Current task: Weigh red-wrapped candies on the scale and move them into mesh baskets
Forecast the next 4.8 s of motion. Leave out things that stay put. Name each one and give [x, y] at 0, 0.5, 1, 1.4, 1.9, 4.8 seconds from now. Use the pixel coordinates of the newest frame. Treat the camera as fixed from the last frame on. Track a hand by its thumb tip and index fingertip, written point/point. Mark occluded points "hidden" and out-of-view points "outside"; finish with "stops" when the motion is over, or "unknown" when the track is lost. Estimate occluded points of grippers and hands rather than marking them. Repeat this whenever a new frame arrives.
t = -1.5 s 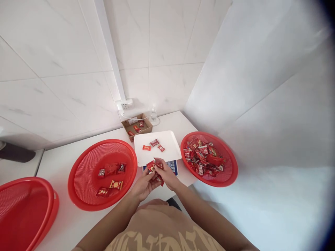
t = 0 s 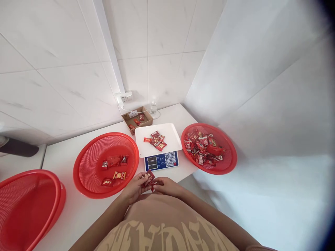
red mesh basket: [106, 165] [106, 165] [106, 165] [106, 165] [106, 165] [99, 159]
dark red wrapped candy: [149, 177] [150, 180] [147, 155] [151, 149] stops
small red wrapped candy: [152, 186] [156, 183] [158, 177] [157, 180] [158, 179] hidden
left hand: [150, 175]/[149, 176] [153, 178]/[151, 178] [150, 158]/[145, 152] [158, 180]/[157, 178] [157, 181]/[156, 179] [85, 164]/[73, 162]
right hand: [153, 187]/[150, 183] [152, 189]/[150, 182] [157, 179]/[157, 176] [156, 184]/[156, 181] [157, 181]/[159, 179] [196, 158]/[196, 155]

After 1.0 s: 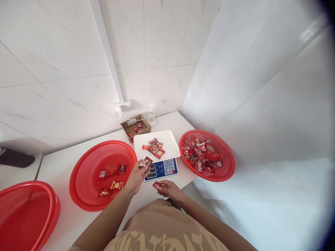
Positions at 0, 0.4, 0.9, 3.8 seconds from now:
red mesh basket: [103, 175] [103, 175] [103, 175] [97, 168]
left hand: [148, 166]/[144, 160] [157, 189]/[155, 187] [156, 190]/[154, 188] [82, 173]/[70, 171]
right hand: [156, 188]/[156, 185] [155, 193]/[155, 190] [156, 190]/[158, 188] [195, 165]/[195, 162]

